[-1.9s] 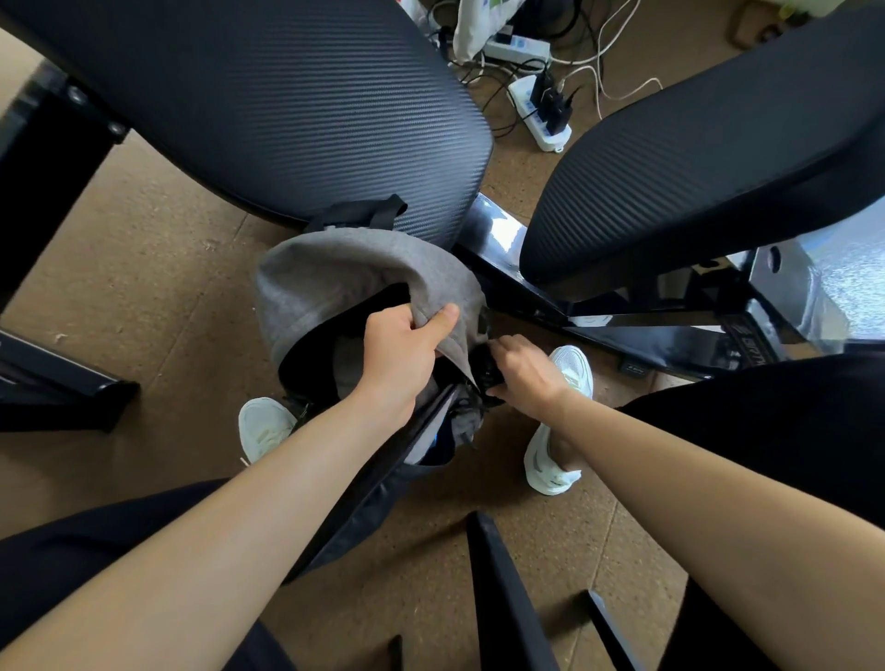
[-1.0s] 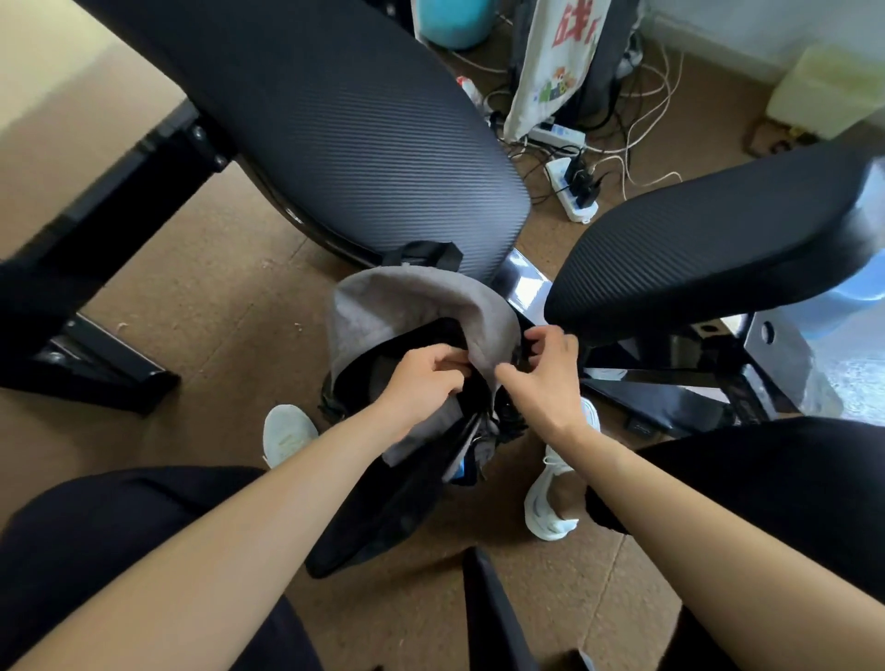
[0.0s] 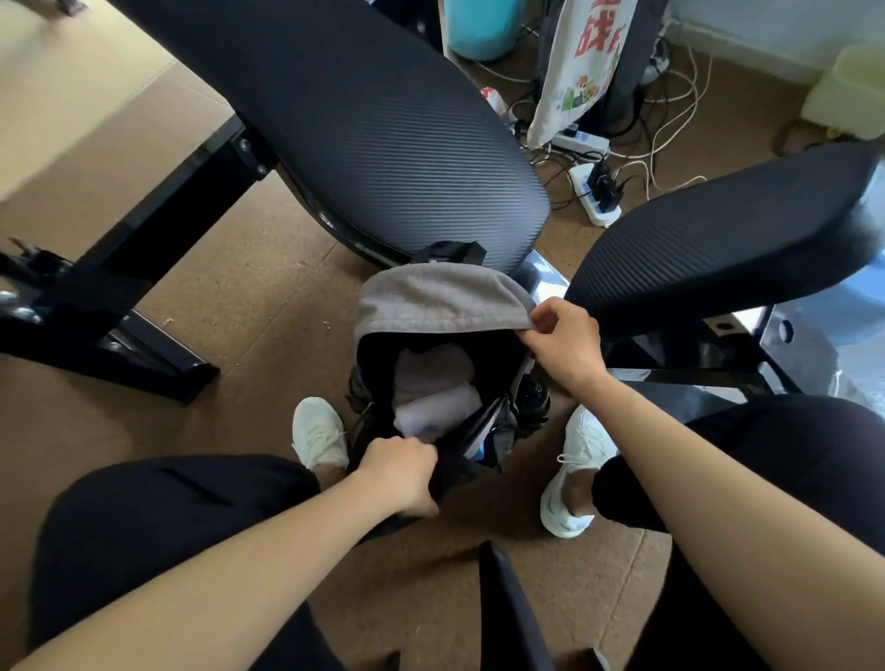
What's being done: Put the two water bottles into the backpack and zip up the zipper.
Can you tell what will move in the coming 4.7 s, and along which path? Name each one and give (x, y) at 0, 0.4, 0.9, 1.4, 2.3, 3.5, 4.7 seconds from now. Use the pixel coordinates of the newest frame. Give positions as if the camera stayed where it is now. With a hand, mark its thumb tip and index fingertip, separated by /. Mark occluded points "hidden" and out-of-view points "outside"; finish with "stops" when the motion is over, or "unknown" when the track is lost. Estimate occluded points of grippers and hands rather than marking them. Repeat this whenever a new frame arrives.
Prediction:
gray and black backpack: (440, 374) (445, 362) (445, 361) (444, 361) (443, 360) (438, 355) (452, 350)
left hand: (441, 502)/(423, 467) (427, 356)/(431, 359) (436, 348)/(443, 343) (435, 347)/(441, 344) (430, 342)/(436, 341) (446, 335)/(454, 333) (459, 301)/(451, 308)
right hand: (520, 331)/(528, 324) (521, 360)/(532, 338) (524, 406)/(515, 407) (514, 402)/(506, 410) (530, 411)/(523, 416) (523, 346)/(521, 366) (544, 347)/(536, 337)

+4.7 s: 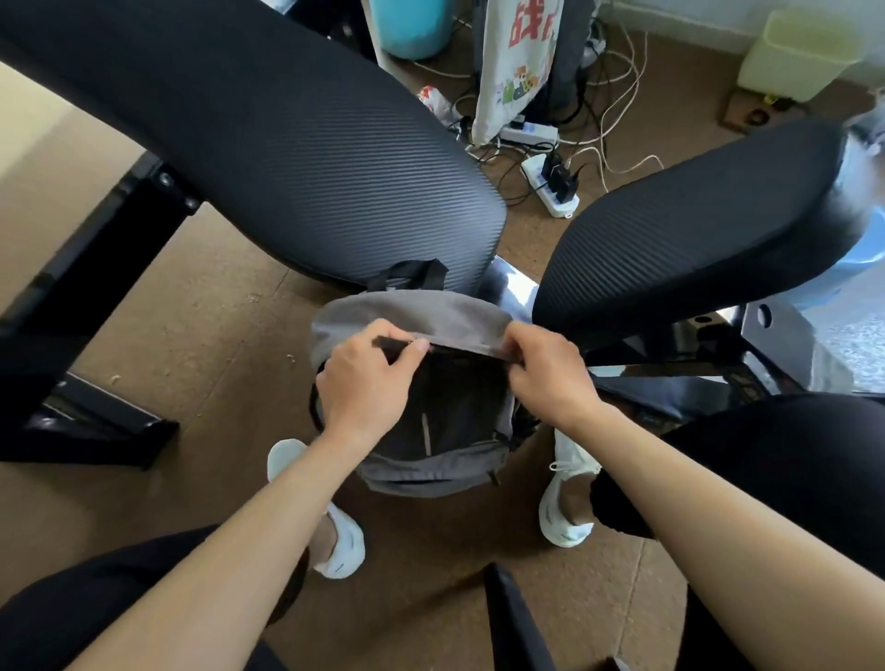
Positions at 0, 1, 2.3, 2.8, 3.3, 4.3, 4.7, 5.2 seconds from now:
gray and black backpack: (420, 387) (400, 393) (428, 389) (428, 393) (415, 394) (419, 389) (413, 391) (423, 389)
left hand: (419, 335)/(412, 342) (305, 368)/(307, 378) (355, 444)/(360, 451) (345, 454)/(343, 462) (316, 369)/(321, 380) (450, 401)/(472, 408) (439, 400)/(458, 412) (461, 381)/(494, 378)
right hand: (519, 368)/(509, 359) (357, 361)/(365, 357) (426, 365)/(409, 346) (445, 359)/(431, 346) (434, 361)/(418, 345) (500, 448)/(504, 449) (491, 443)/(490, 450) (500, 398)/(509, 419)

